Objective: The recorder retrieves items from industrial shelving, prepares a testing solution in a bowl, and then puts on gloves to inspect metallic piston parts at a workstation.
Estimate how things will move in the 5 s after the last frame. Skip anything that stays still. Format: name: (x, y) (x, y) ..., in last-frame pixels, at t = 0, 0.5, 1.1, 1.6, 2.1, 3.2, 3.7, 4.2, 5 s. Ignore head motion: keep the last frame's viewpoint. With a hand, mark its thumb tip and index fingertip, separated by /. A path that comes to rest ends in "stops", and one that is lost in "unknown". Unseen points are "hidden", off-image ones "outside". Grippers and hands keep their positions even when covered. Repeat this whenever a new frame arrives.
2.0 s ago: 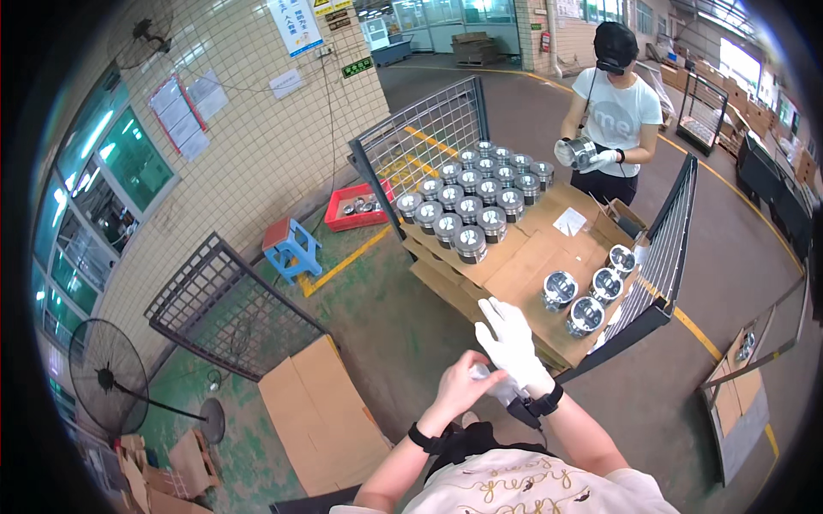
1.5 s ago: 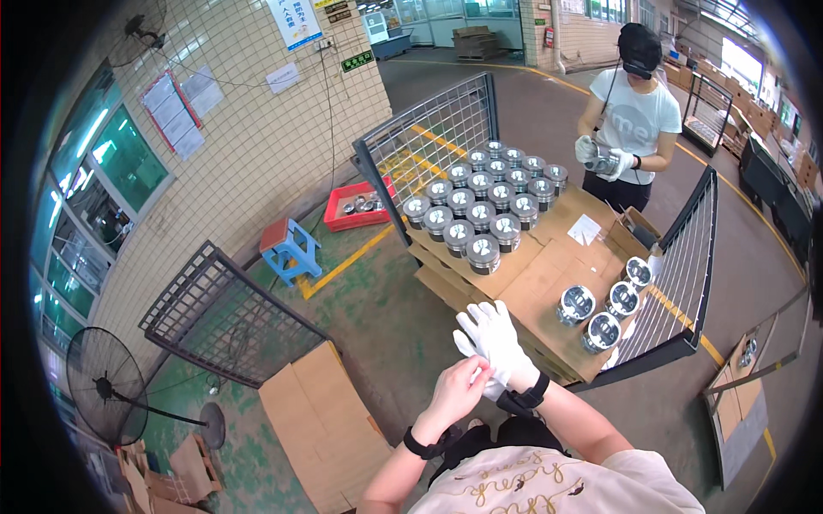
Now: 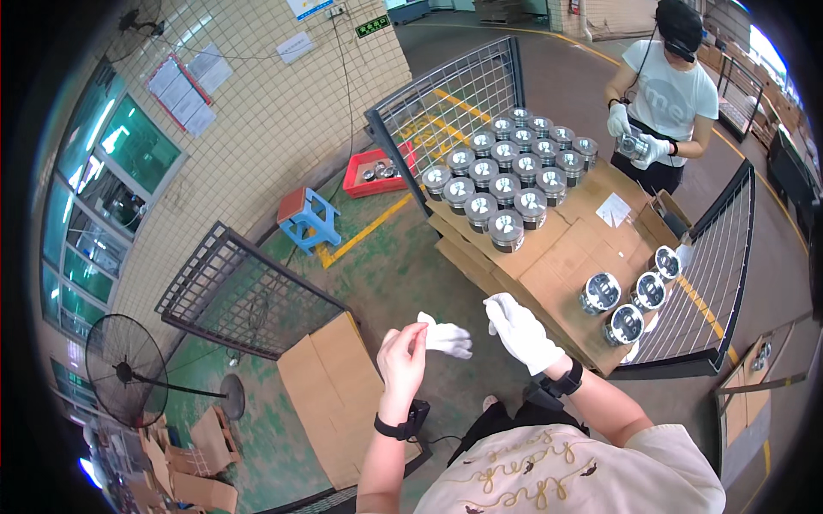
left hand: (421, 333)/(420, 327) (416, 324)/(419, 315) (411, 317)/(412, 307) (418, 310)/(422, 298) (424, 310)/(426, 297) (444, 327)/(447, 310) (483, 355)/(474, 330) (476, 371)/(481, 358) (485, 319)/(503, 306)
right hand: (491, 308)/(491, 306) (480, 324)/(484, 345) (486, 335)/(486, 334) (466, 318)/(463, 305) (473, 305)/(474, 306) (463, 336)/(474, 334) (483, 346)/(501, 322) (477, 349)/(491, 338) (466, 378)/(472, 375)

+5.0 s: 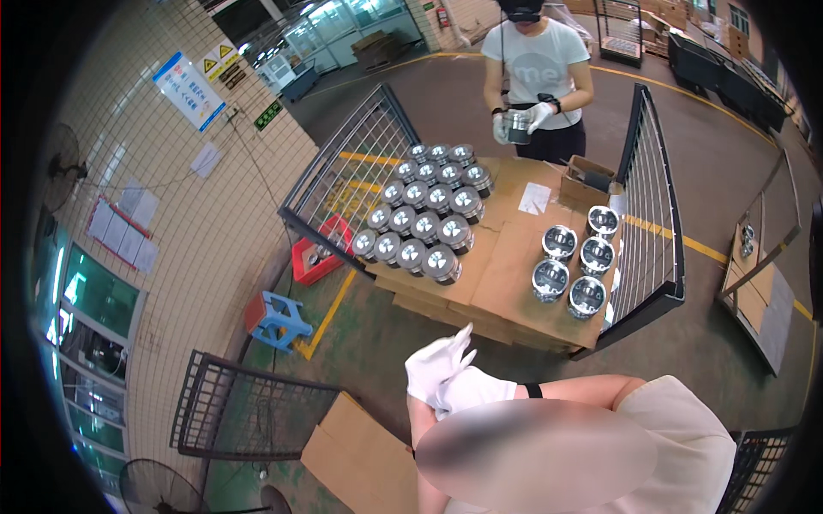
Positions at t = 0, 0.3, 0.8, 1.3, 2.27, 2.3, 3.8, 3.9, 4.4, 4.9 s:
left hand: (434, 357)/(447, 338) (454, 355)/(460, 340) (424, 339)/(442, 323) (432, 341)/(424, 336) (458, 368)/(451, 376) (457, 368)/(449, 376) (422, 340)/(425, 342) stops
right hand: (441, 413)/(447, 408) (441, 415)/(448, 414) (439, 423)/(442, 418) (442, 402)/(457, 398) (436, 406)/(439, 399) (435, 403)/(437, 397) (533, 318)/(537, 309) (532, 316)/(536, 307) (531, 316)/(535, 307) (551, 265)/(552, 262)

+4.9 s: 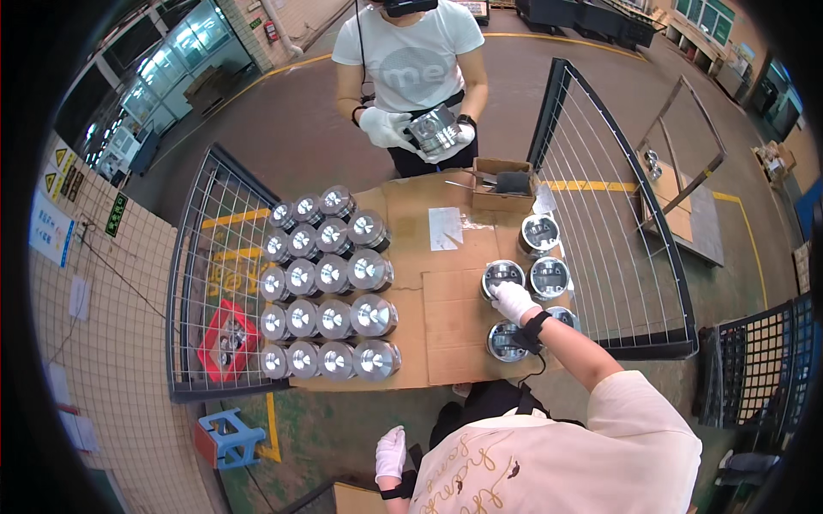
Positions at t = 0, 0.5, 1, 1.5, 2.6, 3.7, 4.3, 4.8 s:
shiny metal piston: (377, 360) (377, 360) (379, 359) (396, 368) outside outside outside outside
left hand: (400, 433)/(400, 429) (400, 441)/(400, 438) (402, 470)/(402, 468) (403, 476)/(403, 473) outside outside outside outside
right hand: (496, 301)/(495, 296) (474, 313)/(478, 301) (383, 361)/(392, 362) (404, 373)/(403, 367) outside outside outside/(333, 512) outside

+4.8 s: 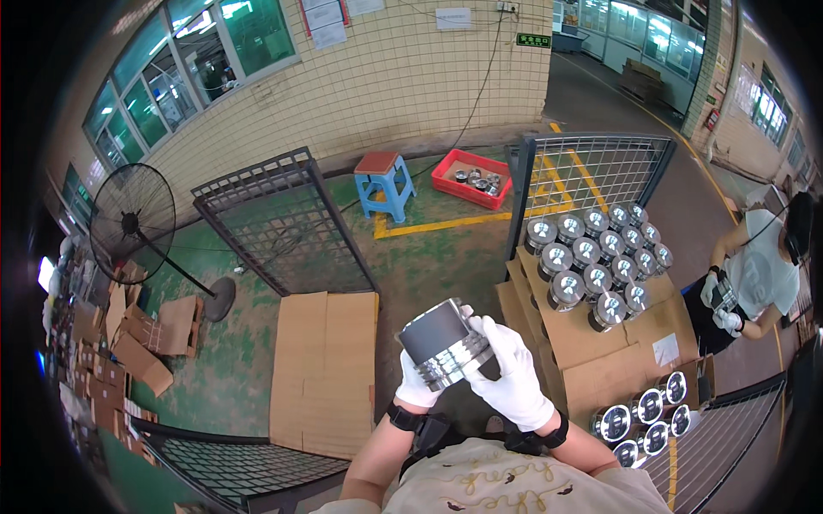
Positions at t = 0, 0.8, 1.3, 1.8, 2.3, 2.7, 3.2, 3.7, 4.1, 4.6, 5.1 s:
shiny metal piston: (444, 344) (506, 369) (545, 373) (602, 389) stops
shiny metal piston: (607, 312) (607, 312) (607, 312) (607, 312) (607, 312) (598, 321) (592, 333) (472, 348) (398, 339) (399, 309) (436, 318)
left hand: (409, 322)/(453, 305) (509, 401)/(492, 325) (532, 398)/(540, 341) (540, 344)/(541, 326) (552, 340)/(552, 327) (528, 343)/(525, 330) (501, 356)/(500, 344) (455, 333)/(456, 327) (366, 305)/(385, 309) (364, 271)/(390, 268) (393, 307)/(407, 294)
right hand: (471, 370)/(485, 318) (528, 328)/(492, 319) (529, 380)/(528, 385) (585, 382)/(588, 385) (596, 345)/(595, 348) (594, 320)/(583, 321) (576, 335)/(579, 328) (482, 355)/(493, 328) (426, 351)/(434, 316) (407, 345)/(395, 333) (453, 325)/(450, 301)

